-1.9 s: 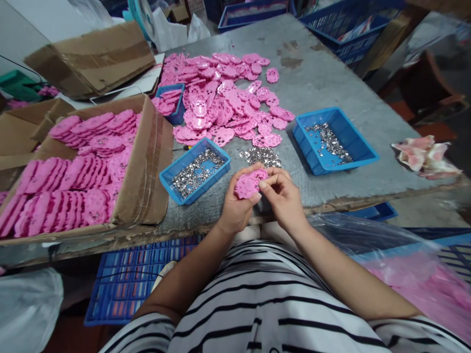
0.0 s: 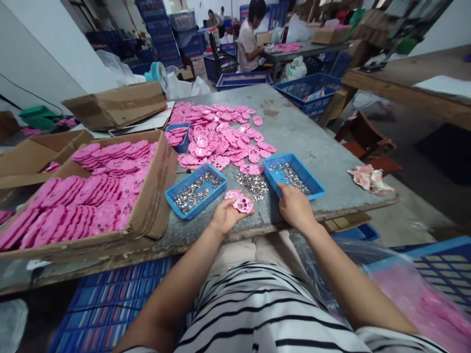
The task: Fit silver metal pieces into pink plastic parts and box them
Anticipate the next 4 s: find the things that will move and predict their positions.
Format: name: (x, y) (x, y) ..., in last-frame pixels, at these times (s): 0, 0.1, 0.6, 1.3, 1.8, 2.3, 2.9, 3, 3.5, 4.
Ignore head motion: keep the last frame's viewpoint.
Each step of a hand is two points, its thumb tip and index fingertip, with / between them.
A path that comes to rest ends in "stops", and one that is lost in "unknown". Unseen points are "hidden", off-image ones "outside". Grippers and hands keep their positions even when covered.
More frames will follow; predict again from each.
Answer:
pink plastic part: (240, 201) (239, 202) (239, 202) (239, 204) (236, 205) (246, 212) (243, 218) (244, 218) (241, 222) (238, 212)
small silver metal piece: hidden hidden hidden hidden (280, 174) (258, 210) (255, 219) (255, 219) (254, 222) (253, 216)
left hand: (238, 198)/(240, 192) (238, 199)/(240, 193) (239, 199)/(241, 193) (239, 201)/(240, 195) (241, 198)/(239, 196) (262, 212)/(251, 206) (260, 220)/(250, 213) (260, 221)/(249, 214) (256, 223)/(247, 216) (254, 217)/(245, 212)
right hand: (282, 196)/(276, 184) (280, 200)/(273, 187) (291, 180)/(287, 179) (290, 174)/(284, 177) (280, 176)/(277, 178) (262, 209)/(254, 211) (257, 215)/(257, 223) (255, 216)/(258, 223) (256, 218)/(253, 226) (253, 215)/(254, 219)

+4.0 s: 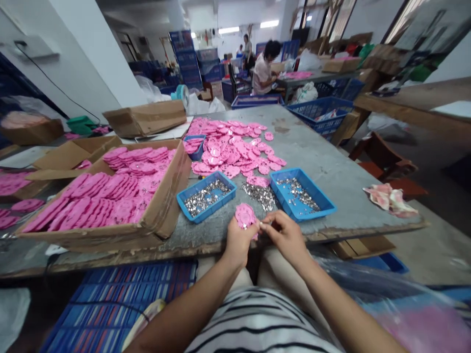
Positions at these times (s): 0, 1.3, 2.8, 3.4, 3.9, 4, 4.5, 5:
pink plastic part: (246, 219) (256, 224) (254, 223) (246, 219) (234, 228) stops
small blue tray full of metal pieces: (206, 196) (206, 196) (206, 196) (206, 196) (206, 195) (206, 196) (216, 204) (217, 204)
left hand: (262, 224)/(253, 219) (259, 227)/(261, 209) (257, 228)/(260, 210) (251, 231)/(251, 212) (242, 236)/(237, 226) stops
right hand: (261, 223)/(261, 227) (261, 223)/(262, 229) (255, 222)/(263, 229) (253, 209)/(254, 215) (215, 200)/(213, 198) (217, 199)/(217, 203) (225, 204)/(220, 202) (223, 196)/(219, 197)

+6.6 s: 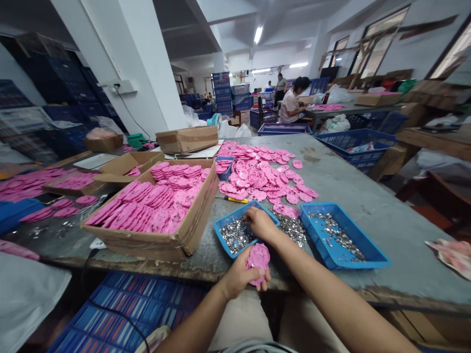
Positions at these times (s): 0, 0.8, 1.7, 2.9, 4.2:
pink plastic part: (258, 262) (260, 260) (267, 247) (274, 253) (266, 259)
small silver metal piece: hidden (277, 248) (287, 259) (280, 259) hidden
left hand: (268, 270)/(263, 258) (276, 263)/(265, 252) (291, 262)/(272, 246) (255, 231)/(279, 235) (273, 269)/(271, 249)
right hand: (250, 221)/(242, 222) (275, 246)/(278, 250) (284, 260)/(289, 266) (280, 252)/(286, 254) (252, 216)/(246, 215)

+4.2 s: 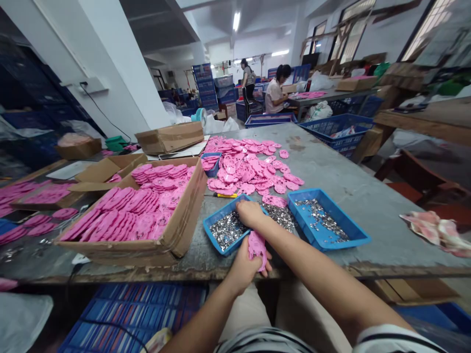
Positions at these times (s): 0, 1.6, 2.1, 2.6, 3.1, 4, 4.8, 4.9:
pink plastic part: (257, 250) (255, 254) (256, 253) (256, 254) (255, 250) (252, 245) (251, 241) (252, 240)
small blue tray full of metal pieces: (233, 225) (220, 226) stops
small silver metal piece: hidden hidden hidden hidden (257, 208) (263, 245) (267, 243) (266, 239)
left hand: (264, 259)/(261, 239) (264, 261)/(261, 241) (264, 262)/(263, 242) (264, 262)/(263, 242) (263, 260)/(260, 240) (265, 242)/(256, 237) (262, 240)/(254, 228) (250, 232)/(252, 222)
right hand: (241, 209)/(237, 209) (229, 216)/(226, 216) (227, 215)/(223, 216) (227, 213)/(222, 215) (251, 209)/(255, 212) (262, 242)/(264, 249) (264, 242)/(270, 250) (266, 241)/(272, 248)

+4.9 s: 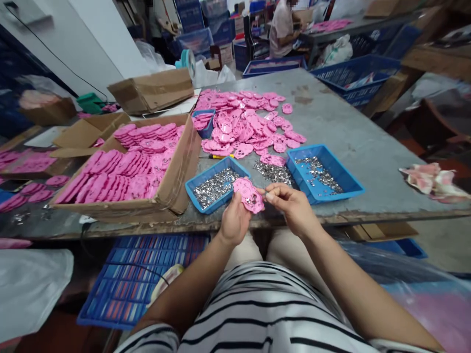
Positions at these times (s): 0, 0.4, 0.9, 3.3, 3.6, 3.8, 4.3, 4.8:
pink plastic part: (249, 195) (247, 195) (247, 195) (111, 160) hidden hidden hidden hidden
large blue tray with a few metal pieces: (322, 174) (322, 174) (322, 174) (322, 174) (322, 174) (322, 174) (322, 174) (341, 162)
left hand: (247, 187)/(249, 179) (254, 199)/(243, 175) (255, 203)/(246, 181) (134, 160)/(127, 153) (132, 158)/(129, 160) (134, 155)/(129, 156) (239, 206)/(252, 197) (268, 199)/(266, 194)

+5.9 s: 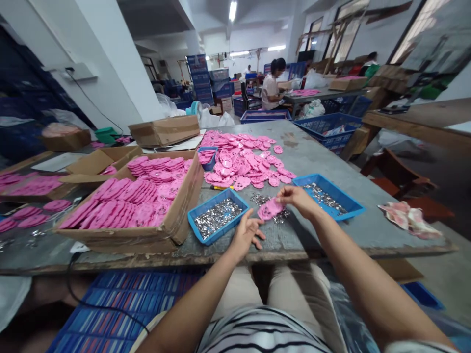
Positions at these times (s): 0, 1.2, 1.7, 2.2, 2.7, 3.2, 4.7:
pink plastic part: (270, 208) (255, 222) (254, 223) (255, 223) (255, 225) (258, 237) (254, 232)
small silver metal piece: hidden (289, 213) (291, 212) (290, 213) (280, 224) (269, 247) (263, 234)
left hand: (261, 221)/(255, 210) (263, 229)/(257, 224) (263, 229)/(256, 224) (263, 229)/(257, 225) (268, 230)/(260, 224) (273, 245)/(264, 235) (265, 247)/(254, 222)
right hand: (269, 199)/(277, 199) (289, 212)/(289, 216) (292, 211)/(291, 212) (291, 211)/(292, 213) (279, 221)/(281, 227) (269, 249)/(274, 251) (261, 233)/(265, 240)

